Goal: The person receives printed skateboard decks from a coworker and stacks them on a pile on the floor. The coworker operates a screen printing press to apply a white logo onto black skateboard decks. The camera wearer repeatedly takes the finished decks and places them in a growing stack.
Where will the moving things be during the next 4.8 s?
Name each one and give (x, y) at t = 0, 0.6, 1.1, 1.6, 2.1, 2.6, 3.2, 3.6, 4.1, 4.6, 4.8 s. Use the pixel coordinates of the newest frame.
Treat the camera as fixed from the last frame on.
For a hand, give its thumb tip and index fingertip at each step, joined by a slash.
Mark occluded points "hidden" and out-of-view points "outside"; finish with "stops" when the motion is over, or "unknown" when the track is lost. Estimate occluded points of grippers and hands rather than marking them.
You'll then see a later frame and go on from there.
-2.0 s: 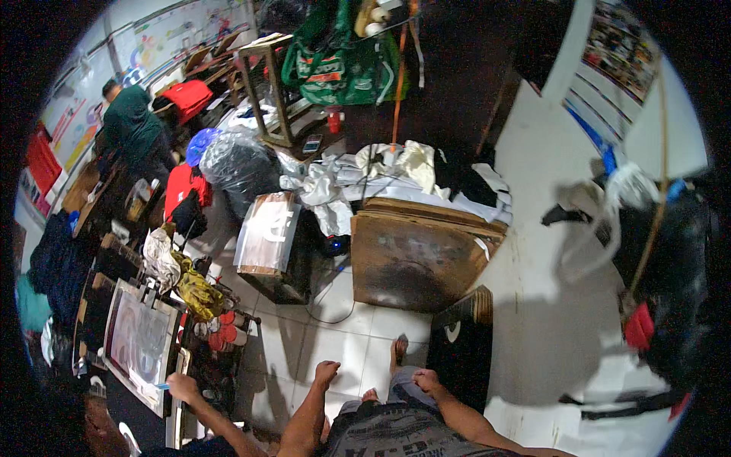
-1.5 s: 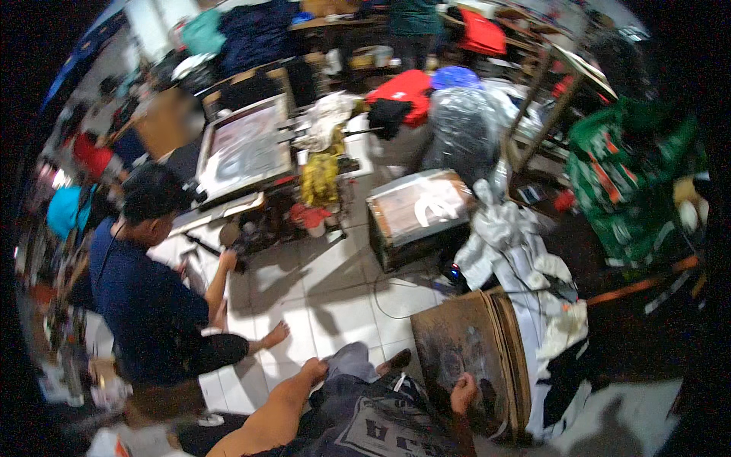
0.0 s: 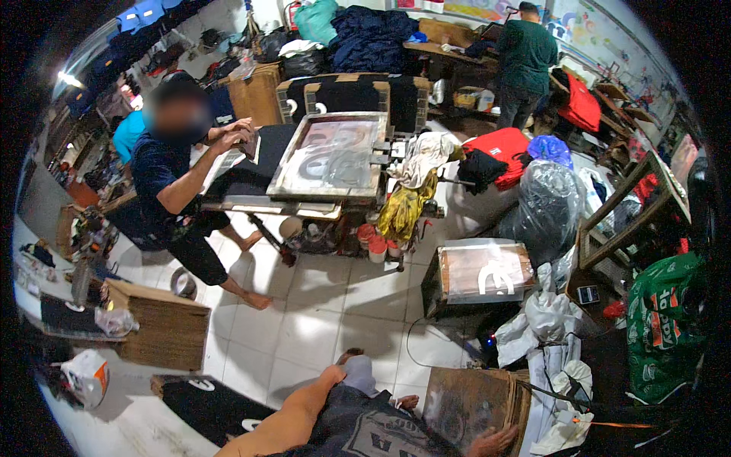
left hand: (346, 375)/(339, 374) (321, 328)/(318, 331) (286, 350)/(283, 347) (242, 345)/(238, 345) (229, 313)/(229, 315) (232, 310)/(233, 310) (229, 317)/(231, 315) stops
right hand: (497, 429)/(511, 424) (396, 414)/(399, 417) (333, 419)/(337, 417) (297, 420)/(298, 423) (266, 338)/(271, 338) (268, 394)/(266, 394) (269, 385)/(271, 384) (261, 385)/(265, 384) (269, 392)/(271, 393) (269, 383)/(269, 385) (262, 378)/(261, 380)

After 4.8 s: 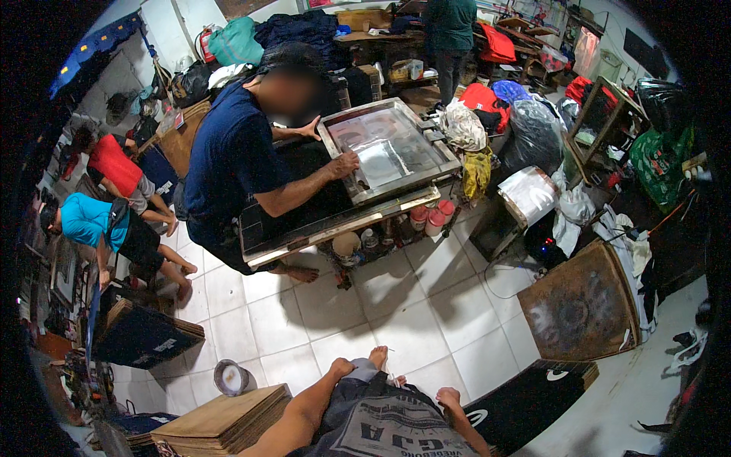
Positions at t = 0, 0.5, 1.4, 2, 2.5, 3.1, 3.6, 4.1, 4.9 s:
black printed board with white logos: (321, 206) (321, 206) (321, 206) (321, 206) (321, 206) (321, 206) (318, 164) (364, 218) (548, 352)
left hand: (355, 369)/(349, 368) (355, 368)/(349, 368) (356, 365)/(350, 365) (354, 365)/(347, 368) (348, 367)/(343, 366) (255, 255)/(246, 261) (238, 241)/(236, 244) (254, 270)/(241, 260) (584, 199)/(566, 191)
right hand: (436, 393)/(437, 395) (440, 390)/(438, 394) (439, 392)/(438, 395) (433, 393)/(434, 392) (431, 395)/(433, 394) (362, 293)/(363, 291) (338, 203)/(335, 202) (382, 284)/(390, 277) (440, 444)/(468, 434)

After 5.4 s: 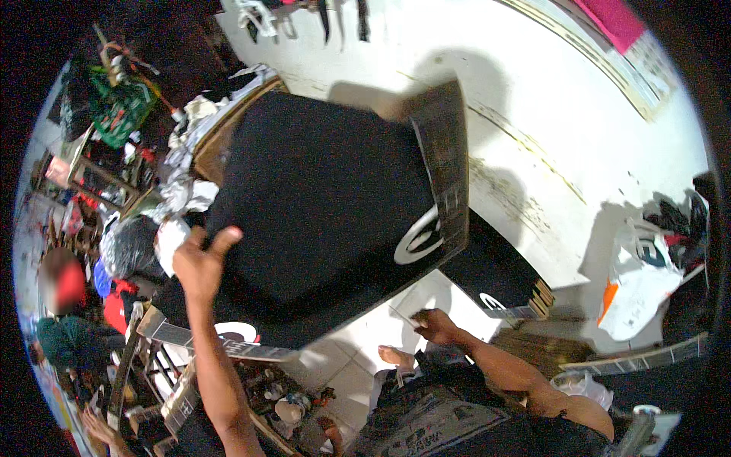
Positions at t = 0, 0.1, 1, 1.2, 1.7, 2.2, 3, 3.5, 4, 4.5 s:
black printed board with white logos: (326, 217) (346, 230) (409, 282) (431, 276) (408, 219) (366, 180) stops
left hand: (237, 233)/(206, 253) (310, 244)/(272, 253) (397, 309)/(391, 296) (402, 292)/(395, 283) (367, 285)/(361, 284) (334, 283)/(331, 289) (332, 291)/(329, 297) (333, 286)/(331, 292) (337, 293)/(337, 296) (424, 382)/(426, 386)
right hand: (415, 332)/(413, 318) (418, 310)/(412, 290) (433, 281)/(432, 275) (445, 267)/(447, 261) (411, 208)/(412, 202) (365, 169)/(368, 162) (359, 165)/(362, 158) (355, 160)/(359, 149) (413, 259)/(412, 253) (454, 278)/(455, 274)

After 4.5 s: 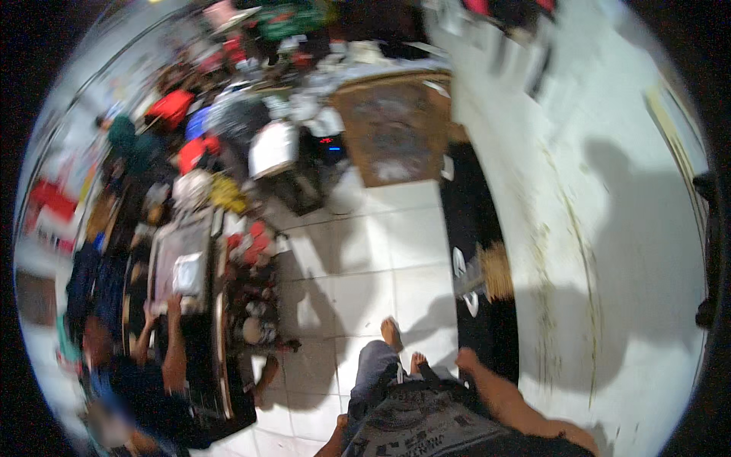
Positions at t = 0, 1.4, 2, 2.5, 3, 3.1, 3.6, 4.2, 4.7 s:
black printed board with white logos: (200, 348) (200, 348) (200, 348) (188, 338) (174, 334) (177, 334) (266, 305) (341, 240) (381, 322)
left hand: (357, 414)/(355, 417) (328, 403)/(331, 405) (330, 411)/(334, 413) (233, 415)/(234, 412) (215, 413)/(216, 416) (219, 417)/(220, 418) (191, 335)/(182, 329) (170, 191)/(177, 202) (356, 371)/(333, 347)
right hand: (455, 364)/(460, 361) (409, 345)/(411, 344) (388, 346)/(390, 347) (273, 368)/(274, 366) (209, 333)/(209, 334) (214, 335)/(215, 333) (342, 369)/(338, 353) (387, 406)/(392, 377) (371, 411)/(375, 398)

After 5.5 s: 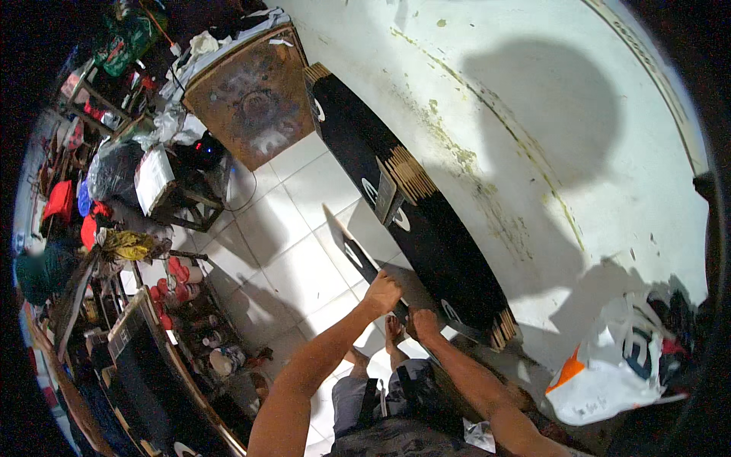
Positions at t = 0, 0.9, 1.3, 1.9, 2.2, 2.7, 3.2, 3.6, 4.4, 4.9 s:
black printed board with white logos: (383, 286) (420, 245) (419, 243) (417, 248) (418, 252) (419, 252) (418, 250) (393, 257) stops
left hand: (391, 299)/(396, 293) (366, 362)/(359, 355) (370, 357)/(364, 349) (356, 374)/(348, 368) (356, 379)/(347, 373) (357, 376)/(348, 370) (358, 377)/(350, 371) (356, 370)/(348, 364) (347, 403)/(346, 401) (306, 393)/(310, 395)
right hand: (408, 319)/(413, 313) (443, 275)/(448, 273) (447, 272)/(451, 268) (447, 270)/(452, 265) (448, 271)/(452, 266) (448, 270)/(452, 265) (448, 270)/(452, 265) (440, 282)/(447, 275) (391, 284)/(393, 286) (325, 313)/(325, 310)

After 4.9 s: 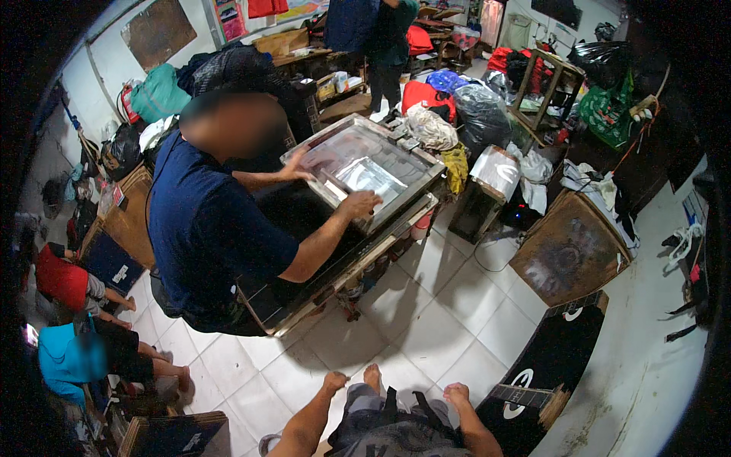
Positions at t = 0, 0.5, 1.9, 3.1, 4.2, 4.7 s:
black printed board with white logos: (314, 234) (314, 234) (314, 234) (422, 286) (601, 287) (563, 292)
left hand: (349, 380)/(346, 383) (354, 386)/(351, 388) (325, 372)/(325, 371) (334, 322)/(315, 311) (624, 265)/(615, 244) (584, 306)/(592, 296)
right hand: (447, 390)/(448, 389) (454, 390)/(454, 390) (446, 369)/(445, 370) (478, 352)/(477, 341) (536, 380)/(541, 371) (576, 325)/(579, 322)

